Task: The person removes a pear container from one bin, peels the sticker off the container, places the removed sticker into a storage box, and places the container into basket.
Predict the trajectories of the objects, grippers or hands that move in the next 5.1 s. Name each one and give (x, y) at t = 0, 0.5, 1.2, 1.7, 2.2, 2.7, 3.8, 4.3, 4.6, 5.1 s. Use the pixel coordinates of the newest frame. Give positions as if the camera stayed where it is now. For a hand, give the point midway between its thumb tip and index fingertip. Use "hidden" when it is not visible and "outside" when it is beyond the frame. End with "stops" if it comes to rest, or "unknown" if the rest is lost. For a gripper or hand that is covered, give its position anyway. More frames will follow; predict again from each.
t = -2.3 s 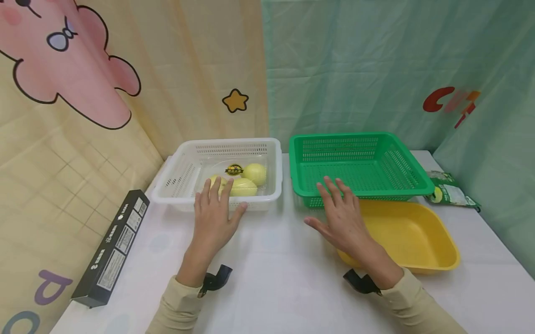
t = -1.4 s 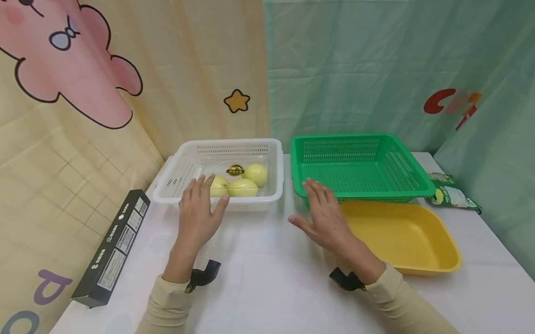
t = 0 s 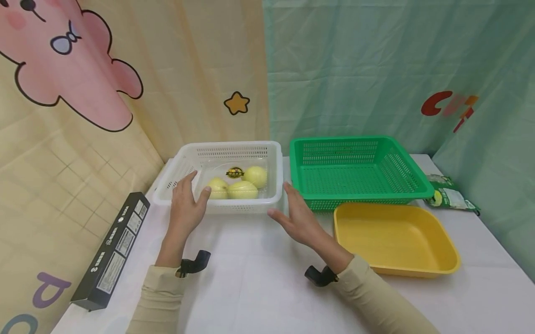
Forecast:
left hand: (199, 180) (195, 179) (190, 174) (192, 170) (194, 168) (197, 167) (204, 169) (205, 171) stops

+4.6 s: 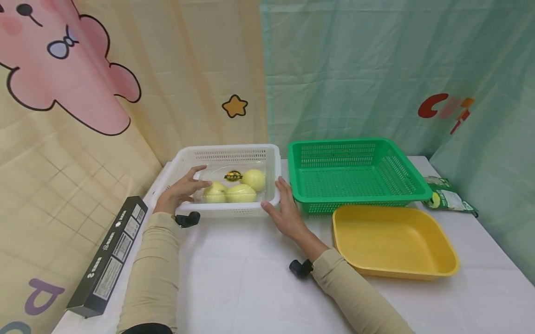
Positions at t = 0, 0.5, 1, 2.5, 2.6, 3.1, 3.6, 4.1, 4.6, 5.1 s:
clear plastic container of pears: (232, 184) (232, 183) (232, 182) (231, 177) (231, 177) (226, 177) (218, 174) (213, 173) (210, 171) (207, 174)
black and gold sticker: (233, 176) (234, 175) (235, 173) (239, 169) (238, 169) (232, 168) (221, 166) (215, 163) (211, 161) (207, 161)
left hand: (205, 175) (206, 175) (205, 171) (206, 162) (206, 161) (198, 161) (183, 160) (175, 158) (169, 156) (161, 158)

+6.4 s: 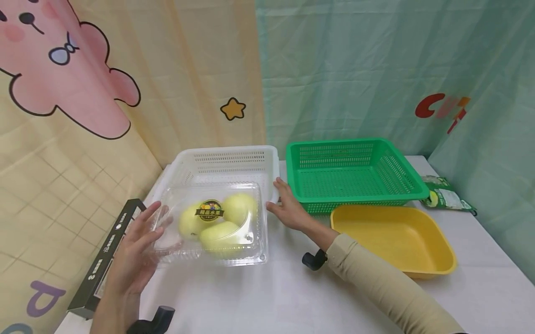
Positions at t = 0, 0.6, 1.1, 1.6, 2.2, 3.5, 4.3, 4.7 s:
clear plastic container of pears: (213, 223) (217, 242) (223, 255) (232, 260) (240, 262) (248, 263) stops
black and gold sticker: (210, 211) (213, 229) (220, 243) (231, 248) (239, 250) (247, 251) stops
left hand: (156, 215) (158, 234) (168, 244) (182, 249) (192, 250) (206, 255) (211, 252) unknown

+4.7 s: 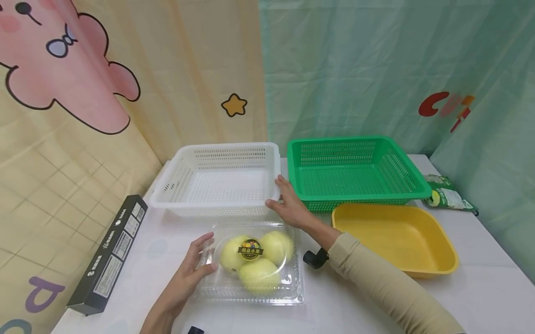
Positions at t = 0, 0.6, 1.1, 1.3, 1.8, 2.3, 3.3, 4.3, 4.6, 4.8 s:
right hand: (270, 190) (267, 193) (266, 200) (266, 203) (260, 212) (250, 221) (245, 245) (246, 251) stops

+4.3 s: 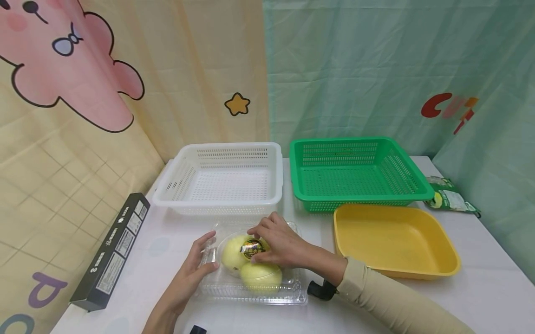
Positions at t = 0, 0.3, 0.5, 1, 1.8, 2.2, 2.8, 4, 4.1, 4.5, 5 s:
black and gold sticker: (252, 249) (252, 249) (252, 249) (252, 249) (252, 247) (253, 242) (264, 231) (330, 212) (336, 212) (357, 217) (374, 222)
right hand: (247, 249) (248, 252) (249, 253) (250, 254) (251, 248) (253, 245) (265, 236) (332, 217) (338, 216) (359, 219) (376, 223)

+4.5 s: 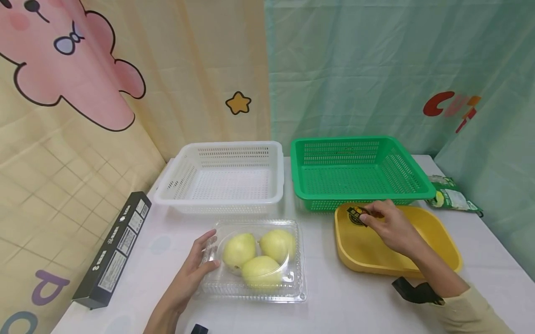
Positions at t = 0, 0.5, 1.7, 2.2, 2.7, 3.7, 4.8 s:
black and gold sticker: (358, 216) (375, 221) (381, 238) stops
right hand: (360, 218) (377, 222) (383, 240) (383, 243) (382, 242) (380, 237) (395, 216)

